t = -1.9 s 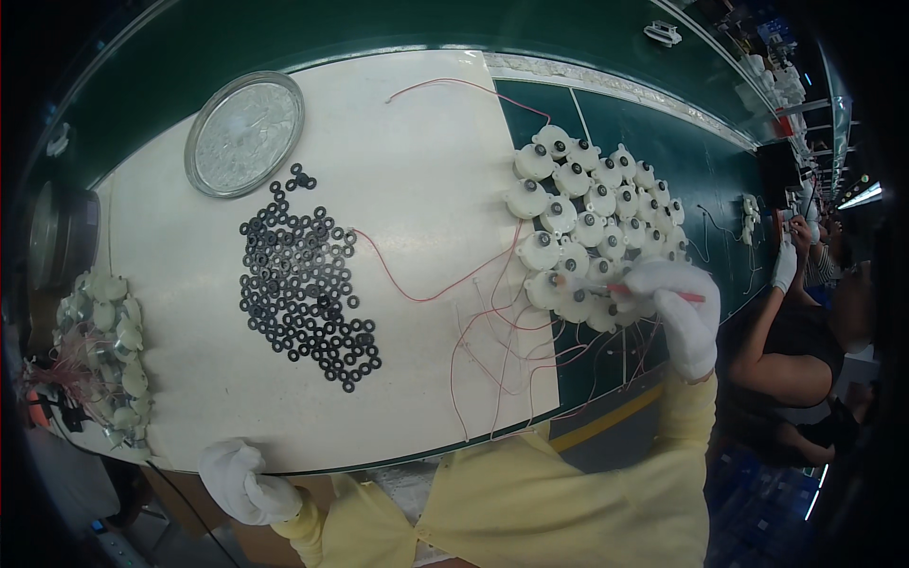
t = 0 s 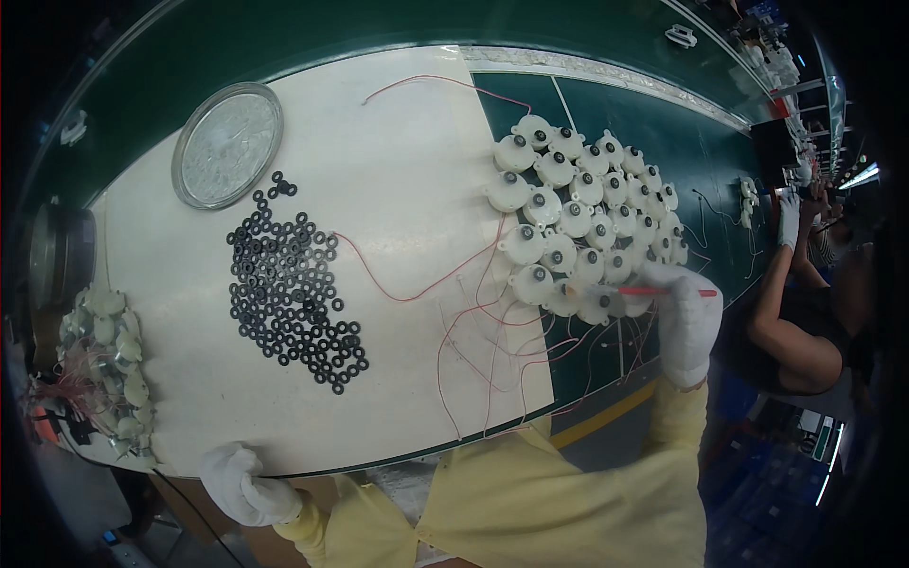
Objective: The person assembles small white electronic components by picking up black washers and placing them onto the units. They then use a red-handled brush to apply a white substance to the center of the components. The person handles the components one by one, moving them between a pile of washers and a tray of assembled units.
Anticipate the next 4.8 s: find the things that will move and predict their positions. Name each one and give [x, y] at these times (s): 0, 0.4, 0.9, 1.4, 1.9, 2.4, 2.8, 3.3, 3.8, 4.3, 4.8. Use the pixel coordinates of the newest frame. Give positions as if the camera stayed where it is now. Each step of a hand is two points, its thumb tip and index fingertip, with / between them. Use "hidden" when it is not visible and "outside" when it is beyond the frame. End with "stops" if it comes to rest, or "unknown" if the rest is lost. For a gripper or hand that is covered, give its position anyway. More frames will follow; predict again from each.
red-handled brush: [636, 291] [631, 290] [627, 304] [634, 311] [649, 297] [642, 279] [648, 285] [642, 290] [634, 242] [628, 237] [624, 236]
right hand: [672, 281]/[641, 267] [662, 292]/[639, 271] [653, 331]/[639, 302] [660, 344]/[646, 311] [676, 328]/[662, 296] [667, 300]/[651, 272] [674, 308]/[659, 278] [668, 315]/[654, 287] [662, 274]/[646, 240] [657, 262]/[639, 234] [651, 263]/[634, 234]

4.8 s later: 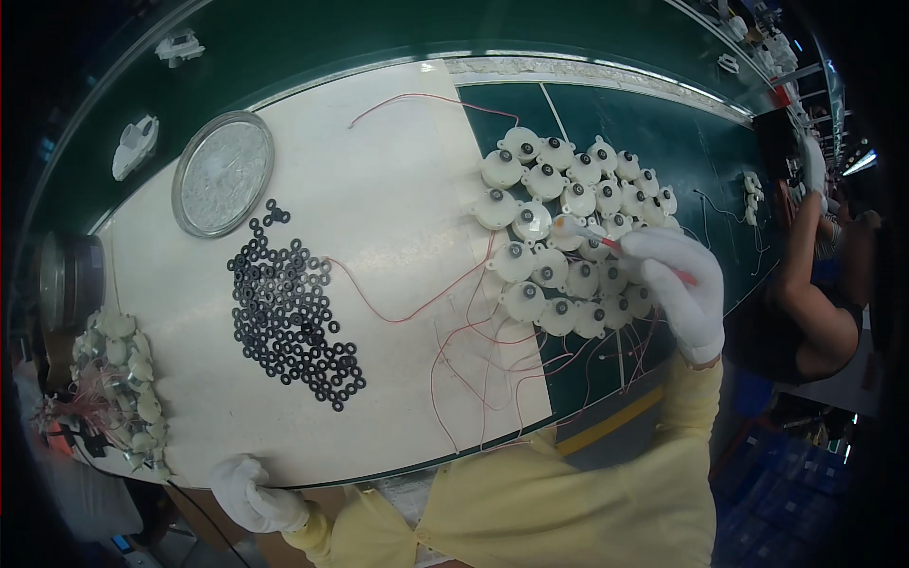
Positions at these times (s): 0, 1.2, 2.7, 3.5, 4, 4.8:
red-handled brush: [618, 246] [589, 162] [591, 167] [599, 176] [614, 179] [613, 197]
right hand: [647, 272]/[629, 243] [614, 175]/[591, 146] [614, 185]/[595, 158] [622, 199]/[604, 169] [637, 205]/[620, 172] [640, 209]/[617, 184]

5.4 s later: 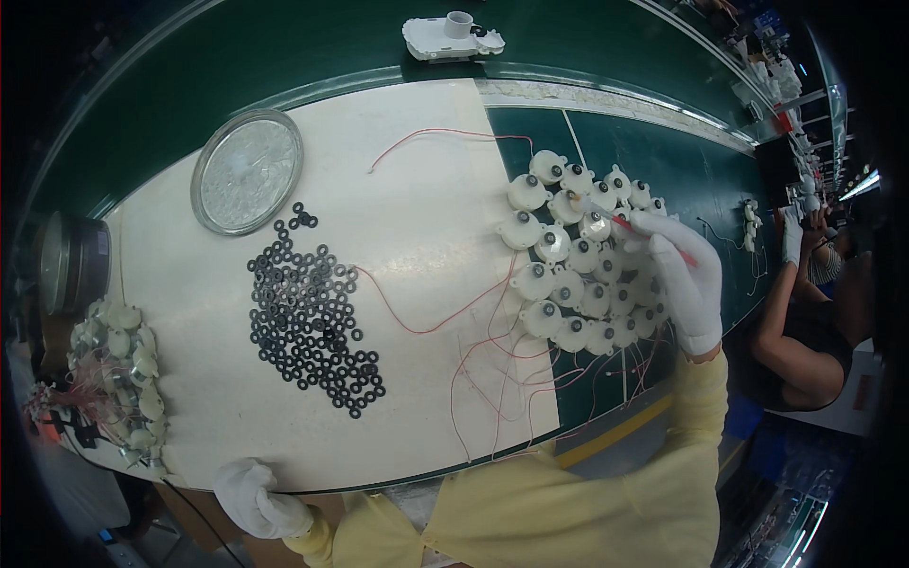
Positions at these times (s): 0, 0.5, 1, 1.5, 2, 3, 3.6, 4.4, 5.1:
red-handled brush: [629, 226] [632, 192] [630, 202] [630, 195] [655, 237] [646, 243] [656, 214] [647, 215] [648, 214]
right hand: [655, 240]/[635, 215] [651, 206]/[631, 181] [653, 214]/[632, 192] [654, 209]/[634, 186] [680, 256]/[663, 230] [669, 262]/[652, 237] [675, 232]/[660, 205] [668, 233]/[650, 208] [669, 232]/[652, 205]

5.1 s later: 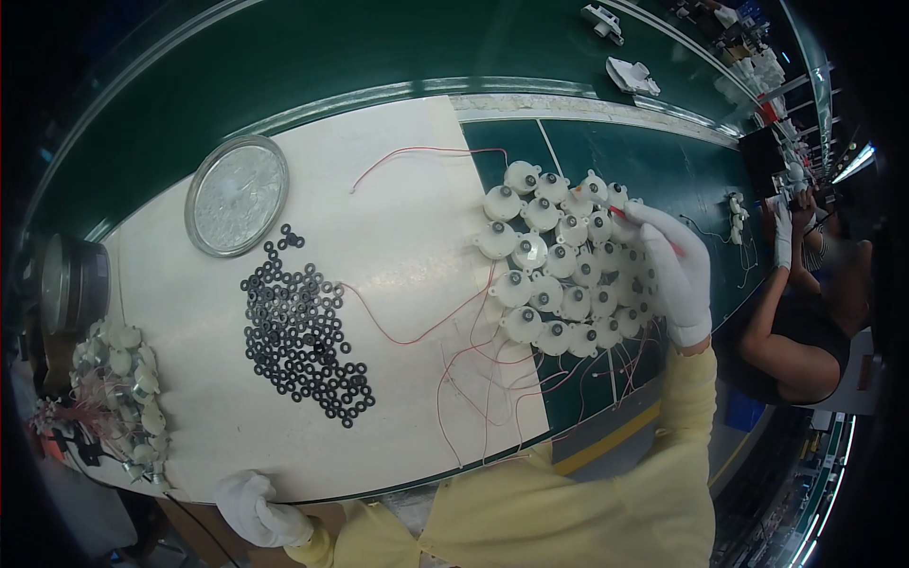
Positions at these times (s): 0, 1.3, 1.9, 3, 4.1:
red-handled brush: [625, 216] [635, 210] [638, 212] [637, 249] [646, 244]
right hand: [647, 232]/[629, 206] [655, 219]/[637, 199] [659, 223]/[641, 202] [645, 282]/[639, 251] [674, 278]/[649, 254]

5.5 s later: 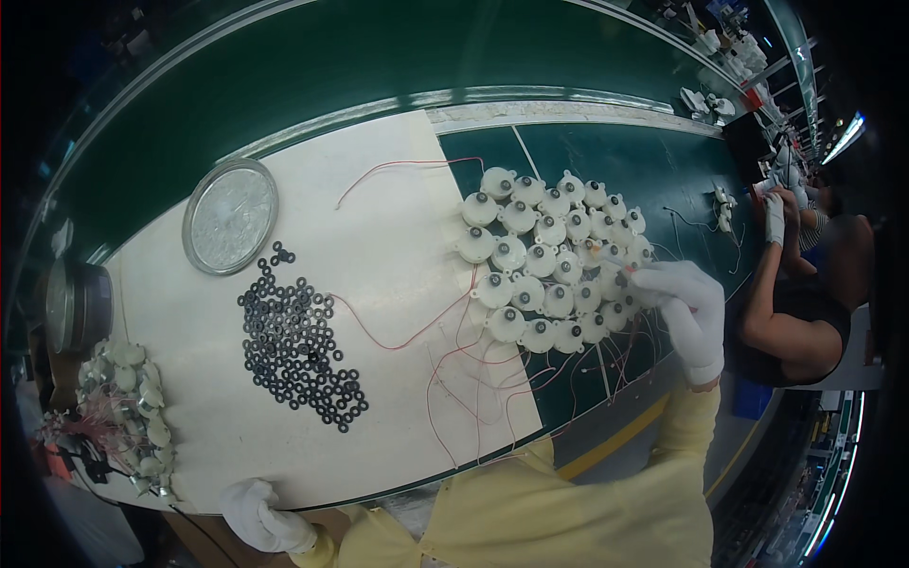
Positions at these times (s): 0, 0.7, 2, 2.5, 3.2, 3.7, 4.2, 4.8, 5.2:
red-handled brush: [635, 271] [633, 267] [611, 290] [631, 309] [624, 318] [633, 331] [610, 347] [613, 360] [614, 361]
right hand: [665, 300]/[640, 278] [664, 296]/[638, 272] [644, 319]/[616, 299] [656, 341]/[635, 319] [651, 347]/[631, 328] [653, 365]/[637, 338] [635, 370]/[617, 352] [641, 381]/[622, 364] [642, 383]/[623, 365]

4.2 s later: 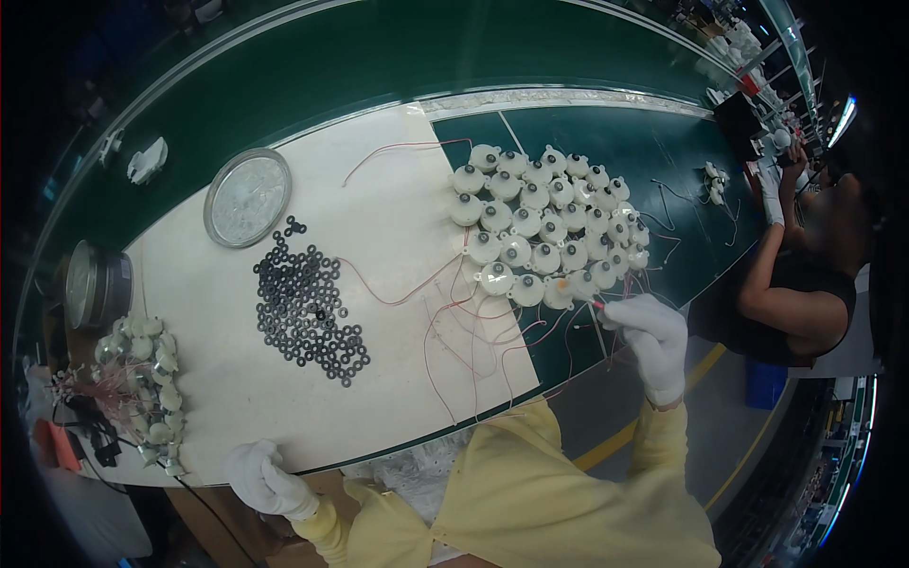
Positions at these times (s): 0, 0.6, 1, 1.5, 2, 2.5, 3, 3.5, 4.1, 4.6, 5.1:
red-handled brush: [604, 308] [607, 322] [609, 324] [625, 310] [624, 311] [623, 305] [620, 301] [624, 299] [628, 299] stops
right hand: [631, 332]/[610, 311] [638, 342]/[616, 324] [640, 346]/[618, 326] [648, 337]/[632, 311] [652, 336]/[633, 310] [651, 335]/[630, 311] [653, 333]/[630, 309] [655, 330]/[632, 306] [660, 328]/[638, 305] [658, 331]/[632, 307] [663, 341]/[639, 315]

